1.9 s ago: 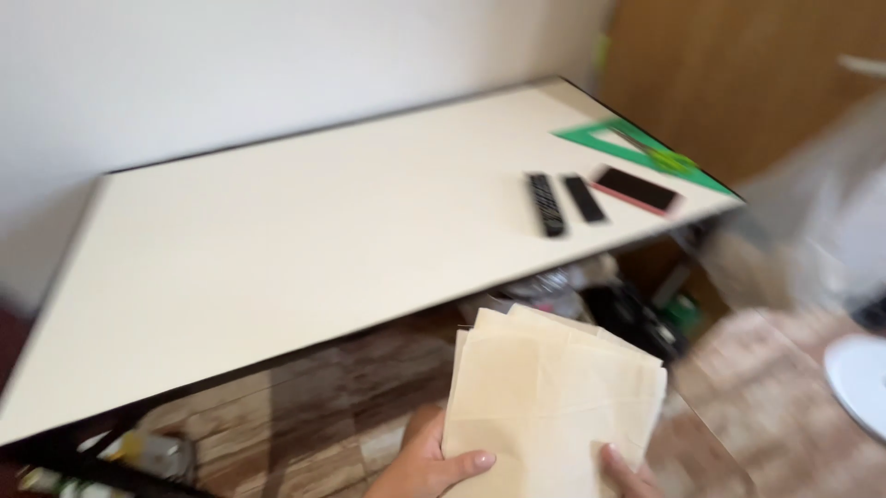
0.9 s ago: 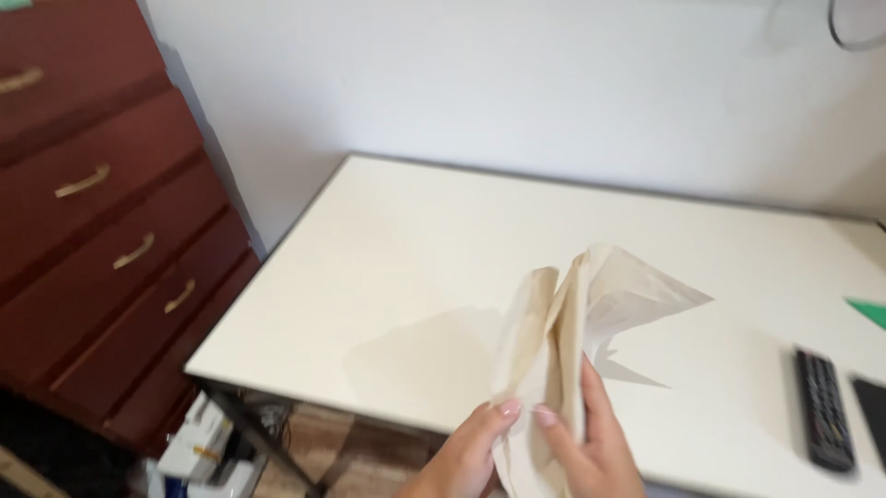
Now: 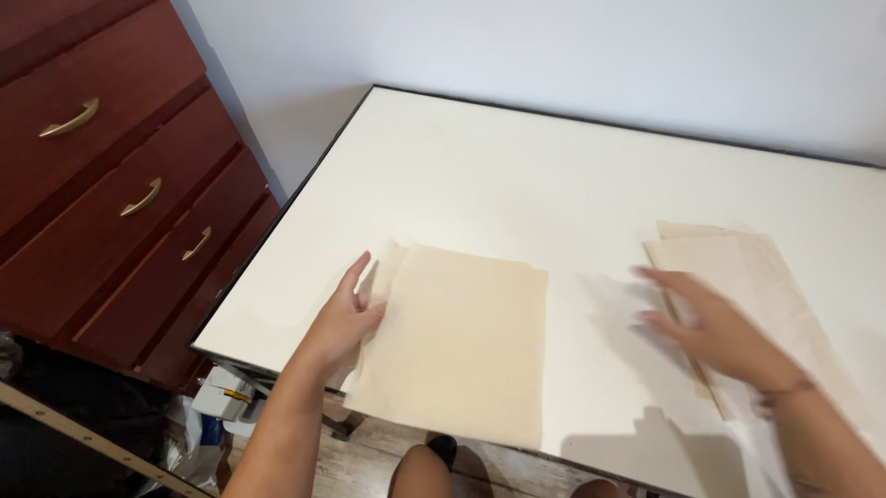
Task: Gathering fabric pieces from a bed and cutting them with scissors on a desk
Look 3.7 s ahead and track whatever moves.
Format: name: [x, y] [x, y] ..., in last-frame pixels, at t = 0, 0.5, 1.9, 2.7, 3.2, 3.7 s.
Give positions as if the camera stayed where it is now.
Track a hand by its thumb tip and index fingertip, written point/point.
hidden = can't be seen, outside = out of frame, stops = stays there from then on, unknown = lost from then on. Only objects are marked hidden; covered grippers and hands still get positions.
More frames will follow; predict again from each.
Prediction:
small beige fabric pieces: [454, 346] [452, 348] [529, 334] [493, 321] [696, 437] outside
folded stack of beige fabric pieces: [741, 318] [741, 318] [683, 266] [540, 369] [729, 473] outside
left hand: [382, 304]/[366, 256] [377, 325]/[394, 294] [499, 358]/[467, 299] [515, 406]/[458, 366] [657, 477]/[583, 351] outside
right hand: [646, 316]/[641, 270] [538, 295]/[545, 265] [737, 268]/[732, 274] [565, 349]/[586, 298] outside/[753, 436] outside

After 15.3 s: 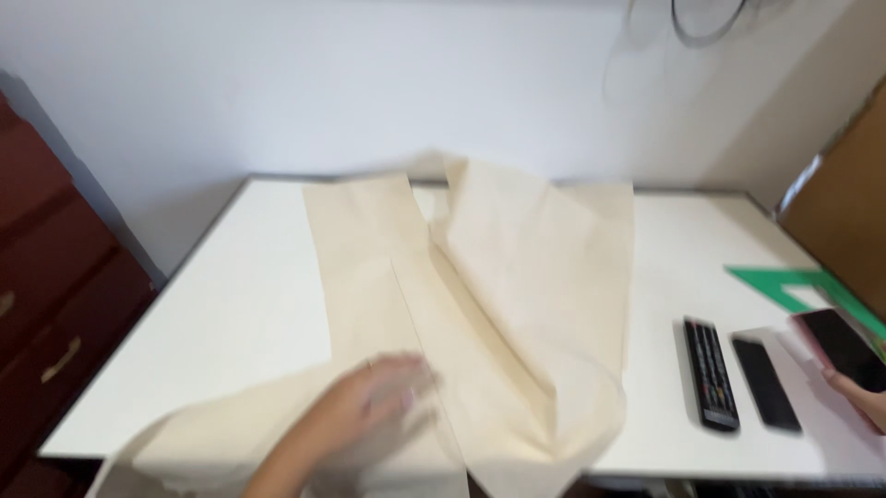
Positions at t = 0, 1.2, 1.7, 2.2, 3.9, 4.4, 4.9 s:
large beige fabric sheet: [457, 339] [472, 308] [433, 318] [461, 326] hidden [422, 339] [388, 329]
phone in pink case: [844, 353] [574, 273] [497, 323] [492, 347] stops
green-handled scissors: [865, 339] [865, 339] [865, 339] [865, 339] hidden [622, 467] outside
left hand: [408, 398]/[421, 367] [428, 303]/[421, 282] [450, 490]/[456, 465] outside/[361, 489] unknown
right hand: [824, 353]/[855, 339] [572, 305]/[584, 279] [489, 346]/[513, 296] [530, 442]/[515, 398] unknown

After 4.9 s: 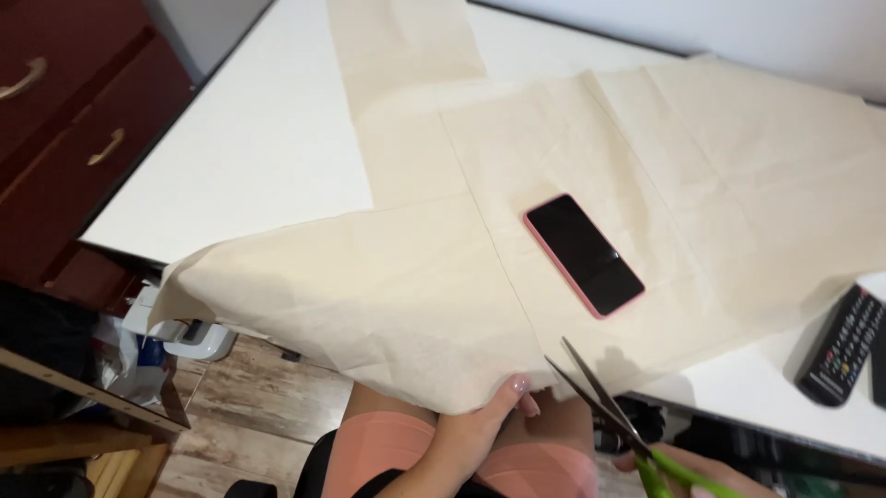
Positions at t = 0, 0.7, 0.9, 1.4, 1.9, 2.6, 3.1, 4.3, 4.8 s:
green-handled scissors: [637, 443] [568, 356] [569, 356] [572, 357] [574, 362] [579, 341] [576, 324] [558, 267] [562, 269]
left hand: [518, 374]/[530, 411] [520, 389]/[525, 431] [518, 392]/[523, 435] [513, 393]/[519, 434] [515, 394]/[518, 437] [515, 397]/[519, 434] [510, 401]/[511, 437] stops
right hand: [685, 476]/[614, 471] [559, 410]/[531, 400] [555, 408]/[529, 408] [550, 409]/[525, 396] [548, 414]/[526, 394] [546, 387]/[523, 374] [540, 364]/[519, 355] [528, 310]/[512, 313] [527, 313]/[510, 320]

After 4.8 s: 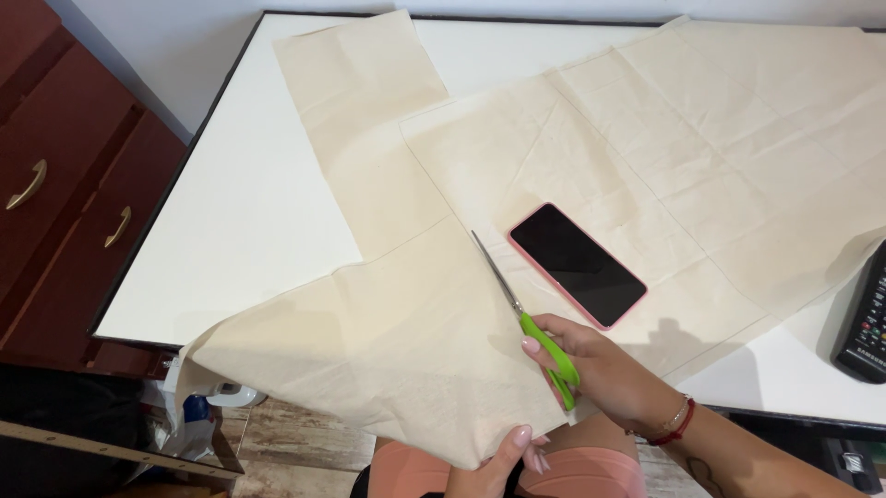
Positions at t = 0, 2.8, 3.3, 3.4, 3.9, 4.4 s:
green-handled scissors: [523, 318] [465, 229] [462, 233] [460, 234] [458, 239] [454, 244]
right hand: [521, 341]/[508, 348] [465, 240]/[468, 258] [455, 249]/[461, 253] [455, 250]/[460, 255] [454, 251]/[461, 270] [450, 255]/[444, 260]

